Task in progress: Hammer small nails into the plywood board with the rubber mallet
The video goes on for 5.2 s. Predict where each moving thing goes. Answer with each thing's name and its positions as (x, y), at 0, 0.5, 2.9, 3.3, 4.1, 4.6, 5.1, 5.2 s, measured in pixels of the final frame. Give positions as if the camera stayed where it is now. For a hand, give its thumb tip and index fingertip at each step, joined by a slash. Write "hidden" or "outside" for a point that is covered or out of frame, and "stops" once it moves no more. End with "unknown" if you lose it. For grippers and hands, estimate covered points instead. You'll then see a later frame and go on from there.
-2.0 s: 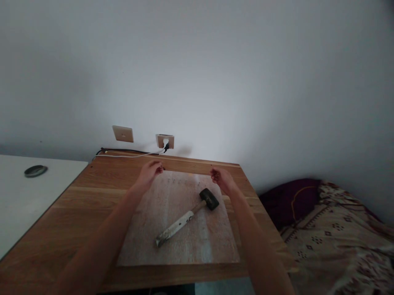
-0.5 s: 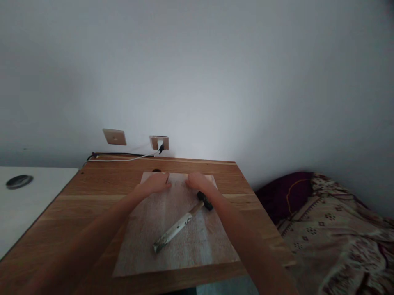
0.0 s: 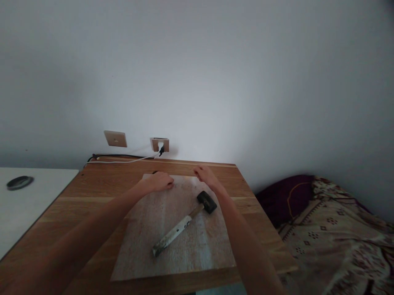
plywood board: (176, 220) (176, 220) (176, 220) (176, 220) (146, 217) (90, 222) (115, 225) (131, 225)
bunch of small nails: hidden hidden (179, 195) (160, 209) stops
left hand: (172, 185)/(168, 187) (172, 181)/(168, 189) (157, 191)/(165, 189) (133, 236)/(134, 223) (88, 231)/(89, 228) (15, 227)/(11, 231) (60, 245)/(70, 235) (74, 245)/(80, 236)
right hand: (193, 170)/(192, 177) (180, 184)/(182, 187) (179, 184)/(177, 187) (198, 198)/(196, 193) (190, 222)/(194, 213) (142, 236)/(144, 220) (169, 228)/(171, 221) (183, 228)/(185, 221)

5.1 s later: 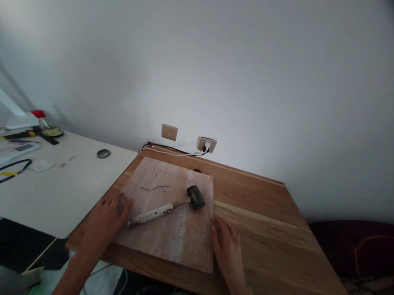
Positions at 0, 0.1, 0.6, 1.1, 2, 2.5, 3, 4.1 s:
plywood board: (169, 207) (182, 212) (216, 223) stops
rubber mallet with white handle: (171, 207) (171, 207) (217, 227) (246, 249) (254, 249) (255, 249) (257, 246) (259, 235)
left hand: (128, 209)/(132, 203) (136, 212)/(138, 206) (181, 215)/(184, 208) (192, 209)/(199, 208) (202, 197)/(202, 200) (234, 197)/(240, 198) (234, 199)/(240, 199) (233, 198)/(239, 195)
right hand: (213, 228)/(212, 221) (227, 233)/(226, 226) (218, 234)/(213, 226) (240, 248)/(237, 242) (250, 239)/(249, 229) (251, 237)/(248, 229) (255, 234)/(249, 232) (257, 219)/(252, 226)

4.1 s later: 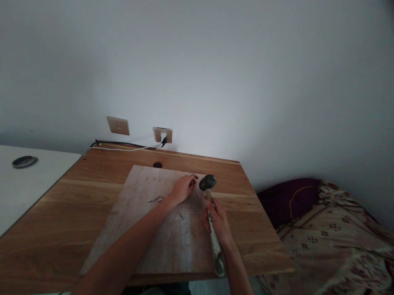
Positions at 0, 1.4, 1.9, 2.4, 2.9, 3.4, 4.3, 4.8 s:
rubber mallet with white handle: (211, 213) (206, 217) (206, 217) (206, 217) (205, 212) (196, 208) (204, 222) (203, 223)
left hand: (192, 185)/(198, 180) (169, 196)/(173, 195) (185, 183)/(190, 183) (185, 185)/(191, 185) (185, 185)/(190, 179) (181, 185)/(187, 176) (179, 194)/(183, 194) (179, 182)/(182, 181)
right hand: (205, 200)/(205, 206) (202, 203)/(202, 212) (202, 203)/(202, 211) (201, 203)/(201, 211) (199, 198)/(200, 204) (189, 195)/(190, 202) (200, 209)/(199, 211) (200, 210)/(198, 215)

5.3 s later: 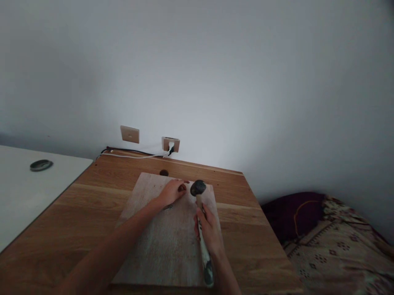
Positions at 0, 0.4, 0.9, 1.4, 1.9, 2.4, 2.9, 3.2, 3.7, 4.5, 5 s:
rubber mallet with white handle: (201, 221) (194, 216) (193, 219) (193, 229) (195, 228) (195, 228) (189, 216) (186, 216) (191, 231) (191, 235) (191, 234)
left hand: (183, 192)/(189, 185) (172, 189)/(178, 183) (162, 210)/(163, 210) (169, 197)/(170, 197) (176, 189)/(179, 193) (179, 190)/(182, 192) (178, 191)/(182, 186) (170, 191)/(176, 184) (157, 209)/(159, 210) (170, 189)/(173, 190) (172, 189)/(177, 188)
right hand: (196, 207)/(196, 215) (188, 203)/(188, 210) (187, 204)/(188, 212) (189, 218)/(188, 227) (191, 216)/(188, 226) (191, 216)/(188, 225) (184, 203)/(182, 209) (180, 202)/(179, 208) (185, 218)/(185, 226) (186, 221)/(183, 224) (186, 222)/(183, 224)

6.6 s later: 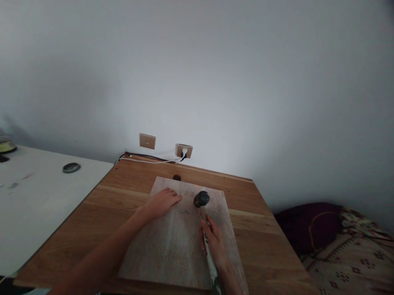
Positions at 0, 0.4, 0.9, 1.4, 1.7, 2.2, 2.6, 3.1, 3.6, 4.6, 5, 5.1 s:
rubber mallet with white handle: (206, 232) (208, 235) (198, 221) (191, 215) (191, 215) (199, 224) (207, 234) (206, 232) (205, 232) (205, 231) (187, 212) (184, 213)
left hand: (177, 203)/(180, 204) (179, 190)/(183, 189) (179, 192)/(183, 186) (177, 193)/(182, 181) (177, 194)/(182, 181) (181, 206)/(184, 201) (189, 216)/(189, 217) (179, 196)/(184, 194) (173, 191)/(177, 190) (174, 191)/(178, 191) (173, 191)/(177, 183) (173, 192)/(176, 182)
right hand: (201, 218)/(201, 228) (205, 221)/(202, 229) (192, 207)/(191, 215) (184, 201)/(184, 207) (184, 202)/(183, 206) (192, 209)/(192, 213) (203, 219)/(201, 226) (202, 218)/(200, 228) (201, 218)/(199, 226) (199, 217)/(198, 226) (180, 200)/(180, 206) (178, 199)/(177, 205)

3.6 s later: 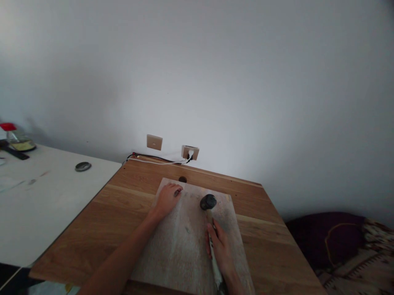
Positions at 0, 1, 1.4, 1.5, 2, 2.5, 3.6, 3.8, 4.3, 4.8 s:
rubber mallet with white handle: (212, 237) (212, 236) (193, 216) (191, 216) (190, 217) (191, 217) (207, 238) (206, 236) (207, 232) (207, 231)
left hand: (179, 193)/(183, 192) (180, 193)/(183, 193) (179, 193)/(183, 185) (178, 194)/(182, 184) (179, 193)/(183, 184) (179, 194)/(184, 184) (185, 241)/(184, 241) (184, 231)/(186, 232) (172, 192)/(176, 190) (168, 194)/(173, 191)
right hand: (208, 222)/(205, 231) (206, 221)/(204, 230) (186, 202)/(186, 209) (184, 201)/(183, 207) (184, 202)/(182, 207) (185, 202)/(182, 207) (203, 221)/(200, 229) (201, 221)/(199, 227) (200, 218)/(198, 224) (201, 217)/(200, 226)

